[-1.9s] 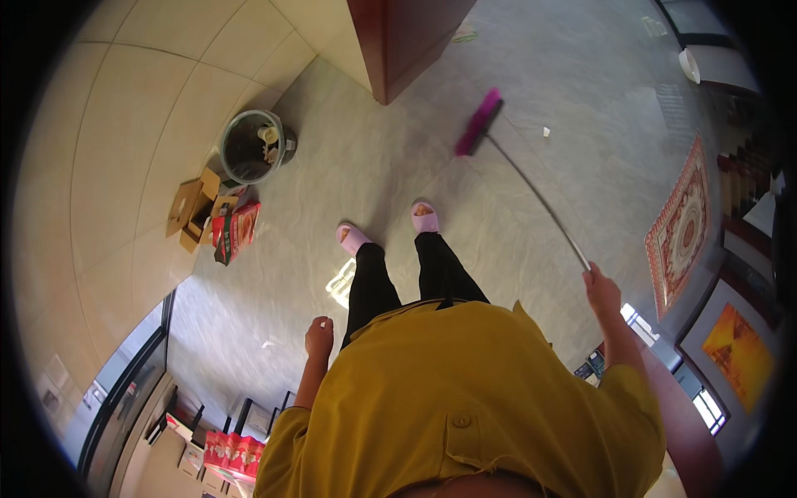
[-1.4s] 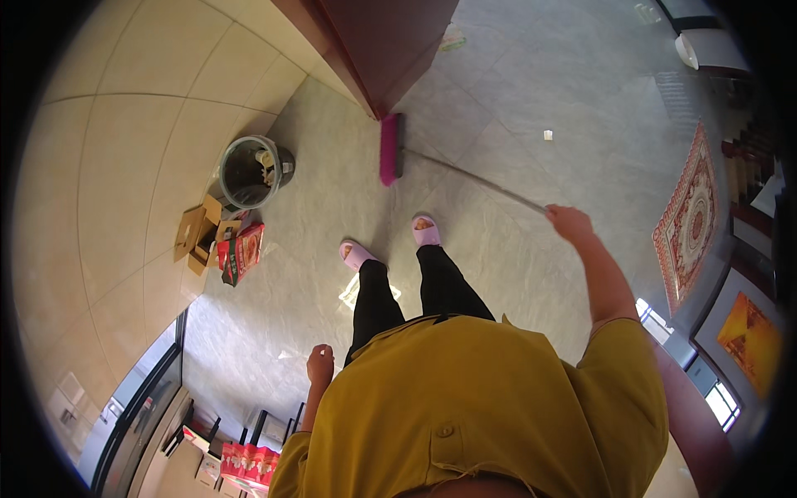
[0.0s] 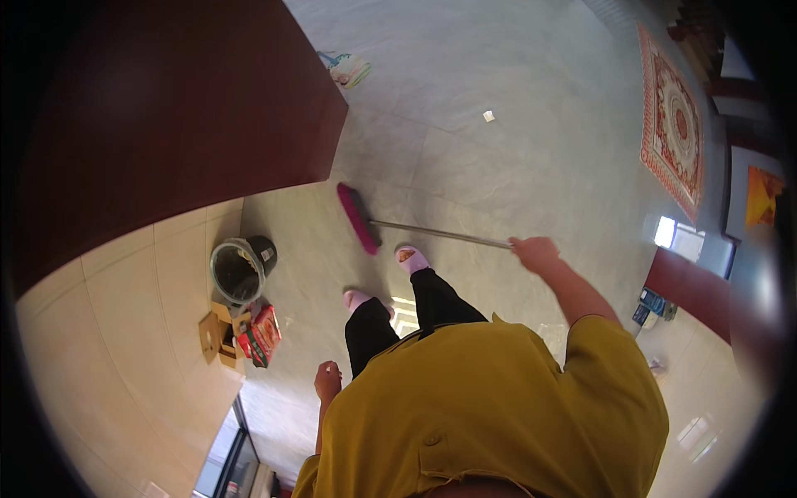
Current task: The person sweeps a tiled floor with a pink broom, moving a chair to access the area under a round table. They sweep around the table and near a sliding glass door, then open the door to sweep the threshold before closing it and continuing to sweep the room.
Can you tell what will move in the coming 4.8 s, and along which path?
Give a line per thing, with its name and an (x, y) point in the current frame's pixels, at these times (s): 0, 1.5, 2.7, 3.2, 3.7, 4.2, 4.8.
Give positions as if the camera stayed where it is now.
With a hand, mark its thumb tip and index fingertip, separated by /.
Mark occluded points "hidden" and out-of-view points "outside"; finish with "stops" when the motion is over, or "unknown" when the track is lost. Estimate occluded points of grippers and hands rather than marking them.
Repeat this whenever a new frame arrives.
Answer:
pink broom with metal handle: (433, 232) (517, 60) (489, 50) (510, 55) (421, 23) (508, 29) (576, 97)
left hand: (334, 365)/(333, 364) (230, 71)/(227, 69) unknown
right hand: (520, 253)/(517, 243) (588, 112)/(588, 111) (567, 84)/(568, 88) (572, 123)/(573, 122) (479, 50)/(481, 56) (547, 83)/(550, 90) (549, 120)/(560, 127)

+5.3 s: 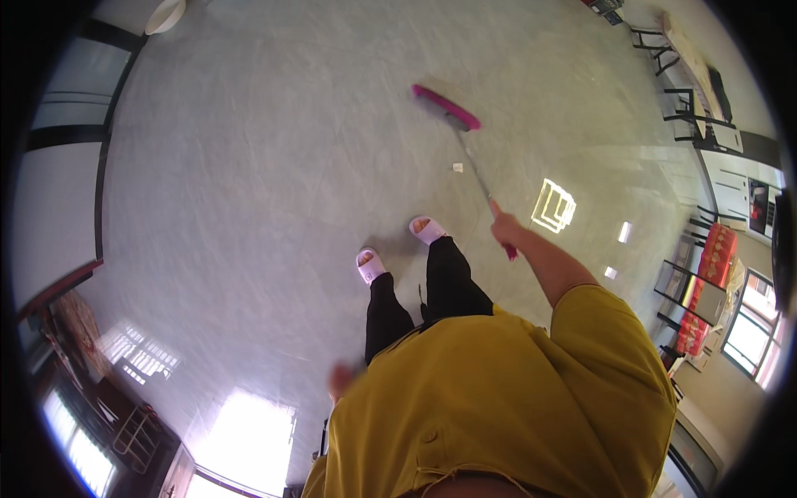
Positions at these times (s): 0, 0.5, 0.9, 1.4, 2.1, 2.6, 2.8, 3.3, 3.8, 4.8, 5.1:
pink broom with metal handle: (477, 172) (510, 207) (493, 223) (404, 216) (517, 292) (409, 251) (409, 239) (508, 181) (444, 110) (395, 60) (378, 124)
left hand: (350, 357)/(346, 354) (330, 351)/(327, 347) (336, 350)/(333, 347) (328, 359)/(324, 354) (316, 356)/(312, 350) (312, 359)/(309, 354) (311, 359)/(308, 354) (318, 358)/(313, 354) (359, 363)/(355, 360) (378, 379)/(374, 380) (371, 364)/(368, 365)
right hand: (499, 228)/(499, 200) (523, 285)/(527, 261) (488, 268)/(491, 255) (422, 285)/(421, 255) (505, 321)/(511, 310) (414, 297)/(422, 273) (428, 293)/(433, 269) (520, 239)/(526, 220) (464, 166)/(460, 144) (433, 107)/(422, 83) (459, 166)/(439, 147)

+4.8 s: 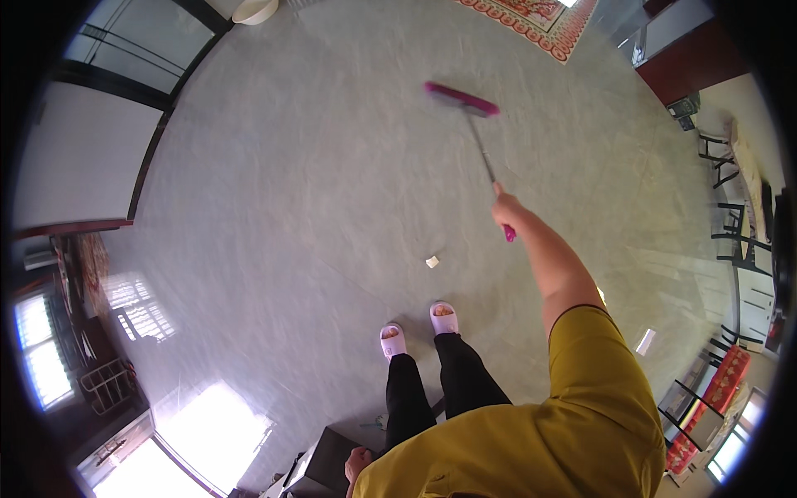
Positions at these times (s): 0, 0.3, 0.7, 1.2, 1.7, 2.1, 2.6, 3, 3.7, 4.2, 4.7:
pink broom with metal handle: (482, 152) (446, 226) (469, 242) (354, 209) (420, 276) (332, 361) (311, 433) (300, 441) (357, 323) (270, 355) (439, 323)
left hand: (366, 452)/(362, 450) (365, 441)/(361, 439) (373, 445)/(370, 442) (400, 478)/(397, 476) (398, 463)/(395, 460) (389, 464)/(388, 462) (406, 475)/(408, 474) (427, 481)/(430, 479) (412, 473)/(415, 471) (397, 476)/(399, 475) (382, 459)/(383, 458)
right hand: (506, 217)/(502, 185) (513, 295)/(500, 267) (543, 300)/(533, 271) (407, 237)/(391, 212) (533, 275)/(512, 258) (446, 371)/(439, 352) (352, 395)/(356, 385) (317, 406)/(319, 399) (453, 330)/(458, 313) (331, 340)/(334, 331) (537, 366)/(536, 353)

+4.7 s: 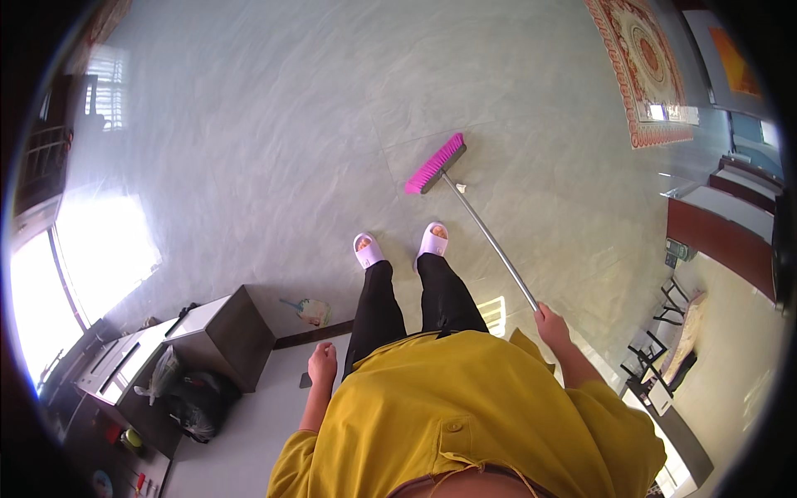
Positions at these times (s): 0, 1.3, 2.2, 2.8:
pink broom with metal handle: (486, 232) (264, 257) (326, 390) (318, 398)
left hand: (332, 347)/(330, 346) (319, 266)/(318, 255) (358, 431)/(357, 429) (260, 296)/(264, 294)
right hand: (536, 312)/(537, 302) (329, 299)/(320, 280) (343, 192)/(340, 185) (286, 101)/(290, 101)

